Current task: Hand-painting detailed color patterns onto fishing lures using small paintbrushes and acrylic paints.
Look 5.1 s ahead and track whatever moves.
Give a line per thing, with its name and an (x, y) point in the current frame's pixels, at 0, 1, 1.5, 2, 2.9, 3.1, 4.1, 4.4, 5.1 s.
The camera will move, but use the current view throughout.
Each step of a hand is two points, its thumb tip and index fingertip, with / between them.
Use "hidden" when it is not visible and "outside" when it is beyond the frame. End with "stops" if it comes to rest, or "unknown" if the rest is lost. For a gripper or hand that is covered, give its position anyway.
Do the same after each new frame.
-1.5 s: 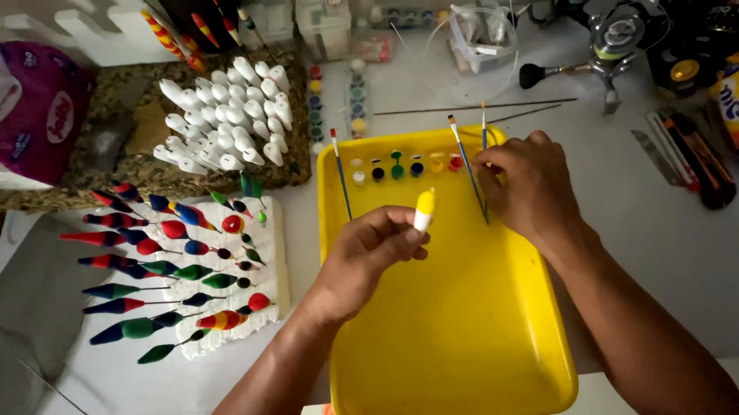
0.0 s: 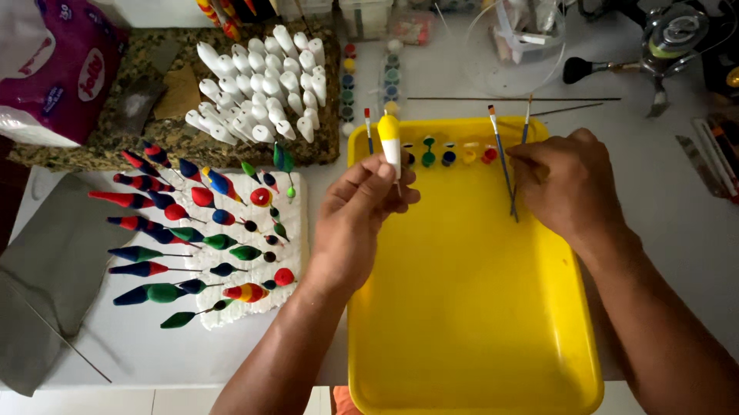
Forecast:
yellow and white fishing float: (390, 143) (349, 131) (352, 125) (344, 132) (403, 140) (411, 149) (439, 168) (441, 171) (455, 185)
blue paintbrush with red tip: (371, 143) (371, 143) (371, 143) (505, 141) (605, 150) (571, 152) (537, 149) (542, 146) (601, 207)
left hand: (388, 173)/(399, 165) (347, 164)/(365, 147) (350, 165)/(355, 143) (344, 170)/(351, 149) (396, 179)/(400, 161) (403, 183)/(409, 170) (435, 211)/(436, 187) (438, 212)/(439, 189) (452, 225)/(451, 203)
right hand: (520, 159)/(509, 151) (499, 164)/(491, 159) (377, 200)/(367, 190) (453, 157)/(440, 148) (570, 146)/(584, 123) (539, 152)/(538, 141) (508, 155)/(506, 149) (513, 154)/(516, 149) (564, 202)/(562, 188)

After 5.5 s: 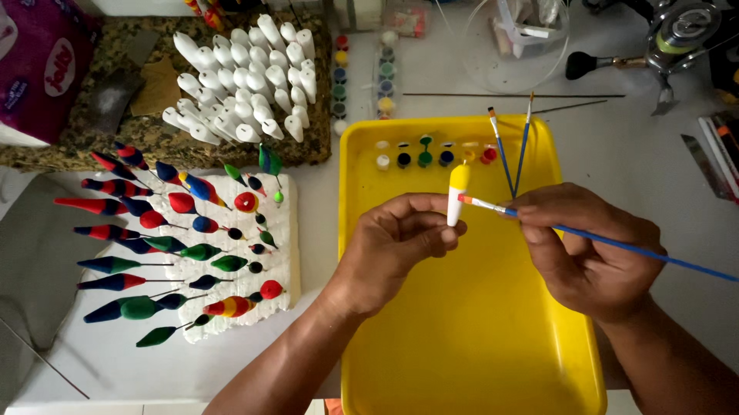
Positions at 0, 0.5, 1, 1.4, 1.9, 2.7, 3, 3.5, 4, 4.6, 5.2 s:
yellow and white fishing float: (457, 193) (454, 192) (455, 192) (454, 193) (452, 193) (452, 193) (452, 193) (447, 188) stops
blue paintbrush with red tip: (598, 237) (596, 238) (589, 242) (589, 239) (589, 237) (590, 235) (591, 235) (612, 217) (550, 160) (536, 159) (615, 198)
left hand: (454, 238)/(455, 207) (452, 237)/(452, 206) (453, 237)/(452, 206) (452, 238)/(451, 209) (449, 234)/(450, 207) (448, 234)/(453, 206) (449, 231)/(454, 205) (445, 228)/(449, 205) (439, 220)/(442, 199) stops
right hand: (531, 221)/(525, 216) (537, 218)/(531, 213) (527, 220)/(521, 214) (526, 216)/(521, 211) (529, 216)/(521, 212) (529, 215)/(523, 208) (530, 215)/(522, 207) (537, 212)/(532, 199) (519, 160)/(517, 156) (514, 159)/(510, 154) (580, 185)/(579, 174)

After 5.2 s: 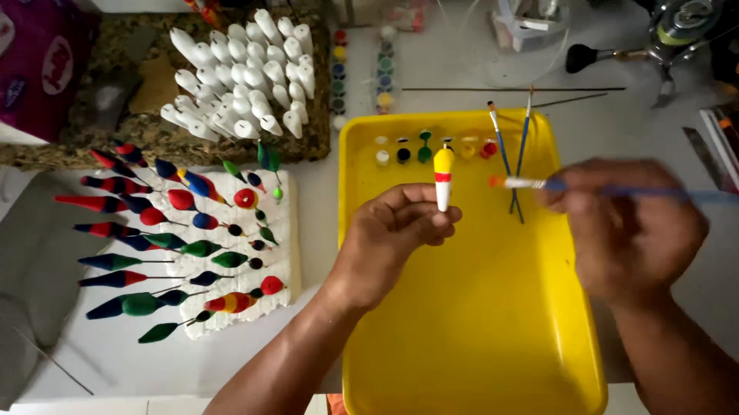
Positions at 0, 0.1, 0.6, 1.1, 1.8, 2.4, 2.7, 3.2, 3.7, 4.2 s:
blue paintbrush with red tip: (614, 190) (602, 210) (587, 212) (578, 224) (582, 215) (583, 211) (585, 210) (599, 208) (591, 229) (571, 236)
right hand: (579, 177)/(578, 166) (553, 204)/(548, 193) (522, 205)/(519, 197) (516, 215)/(508, 203) (522, 208)/(516, 195) (524, 207)/(521, 195) (522, 207)/(519, 192) (536, 199)/(534, 191) (525, 216)/(528, 205) (513, 216)/(513, 211)

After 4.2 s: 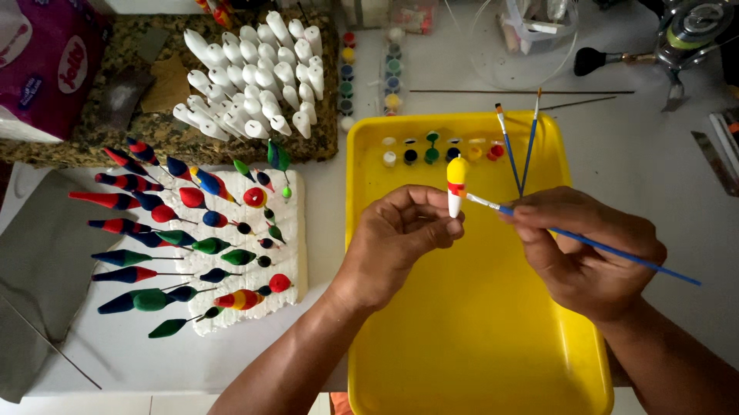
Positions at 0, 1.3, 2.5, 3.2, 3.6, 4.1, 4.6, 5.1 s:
blue paintbrush with red tip: (580, 237) (586, 228) (594, 229) (591, 220) (589, 212) (589, 207) (604, 211) (590, 210)
left hand: (457, 228)/(451, 208) (455, 227)/(456, 213) (455, 225)/(453, 210) (456, 227)/(452, 214) (457, 231)/(462, 213) (461, 233)/(468, 214) (456, 226)/(466, 209) (462, 234)/(467, 219)
right hand: (521, 217)/(521, 212) (528, 212)/(527, 200) (538, 214)/(537, 203) (534, 208)/(535, 196) (534, 202)/(533, 191) (532, 204)/(529, 190) (554, 202)/(547, 199) (537, 206)/(534, 199)

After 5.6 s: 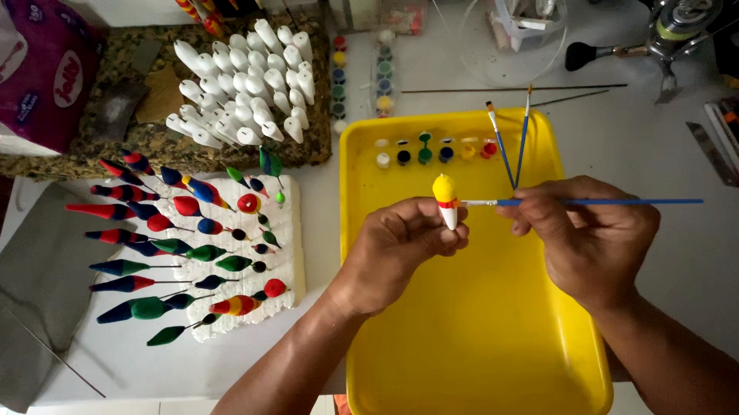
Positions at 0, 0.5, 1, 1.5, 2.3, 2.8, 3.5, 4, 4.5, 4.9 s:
right hand: (526, 195)/(522, 195) (540, 189)/(535, 196) (529, 197)/(526, 204) (545, 186)/(539, 197) (539, 198)/(534, 210) (544, 182)/(535, 191) (548, 185)/(539, 200) (535, 187)/(530, 197) (540, 190)/(533, 197) (541, 184)/(532, 191)

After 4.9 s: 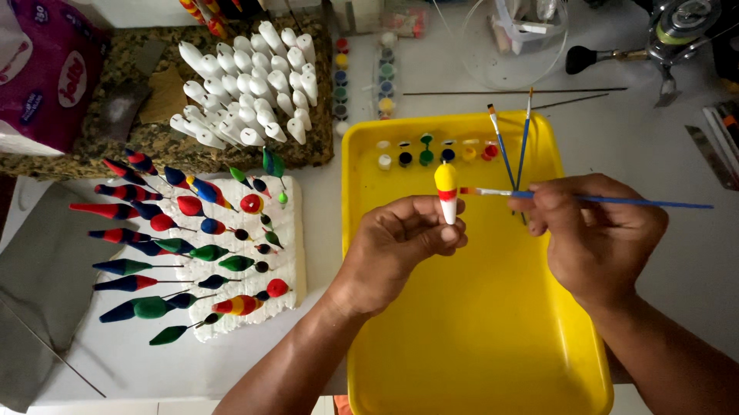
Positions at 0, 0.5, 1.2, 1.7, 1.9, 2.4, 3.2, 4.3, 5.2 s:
blue paintbrush with red tip: (585, 198) (580, 205) (581, 200) (583, 202) (575, 197) (580, 194) (578, 196) (581, 200) (568, 200)
right hand: (543, 186)/(534, 193) (537, 201)/(529, 198) (540, 188)/(527, 208) (547, 186)/(535, 206) (537, 190)/(528, 217) (541, 186)/(529, 192) (537, 193)/(526, 183) (538, 189)/(529, 187) (527, 201)/(514, 193)

